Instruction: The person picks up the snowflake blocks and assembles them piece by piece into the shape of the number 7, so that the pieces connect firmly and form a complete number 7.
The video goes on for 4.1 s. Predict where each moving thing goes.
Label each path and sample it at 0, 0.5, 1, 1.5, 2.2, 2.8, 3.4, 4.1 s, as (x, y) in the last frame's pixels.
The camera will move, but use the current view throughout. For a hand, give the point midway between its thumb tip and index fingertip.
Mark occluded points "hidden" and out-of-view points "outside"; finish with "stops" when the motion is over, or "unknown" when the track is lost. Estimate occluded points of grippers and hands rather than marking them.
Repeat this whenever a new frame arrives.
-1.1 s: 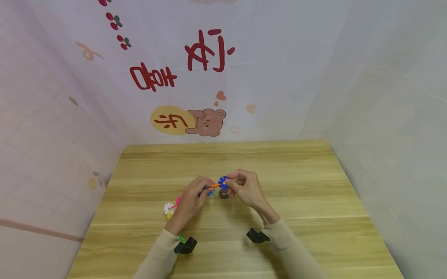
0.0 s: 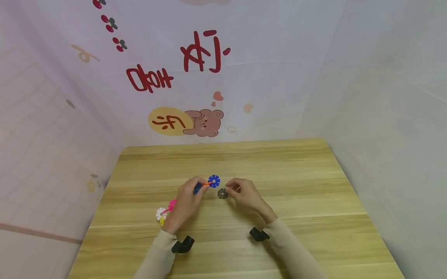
chain of colorful snowflake blocks: (197, 188) (193, 188) (193, 189) (197, 190) (201, 192) (202, 192) (206, 194) (195, 189)
blue snowflake block: (214, 181) (209, 181) (209, 181) (215, 185) (220, 187) (221, 187) (223, 191) (226, 203)
brown snowflake block: (222, 194) (222, 194) (224, 195) (232, 184) (230, 184) (231, 185) (233, 189) (236, 205)
left hand: (208, 187) (204, 187) (203, 188) (209, 190) (214, 192) (215, 192) (218, 193) (220, 201)
right hand: (226, 190) (221, 194) (224, 194) (235, 185) (233, 184) (231, 186) (233, 191) (232, 201)

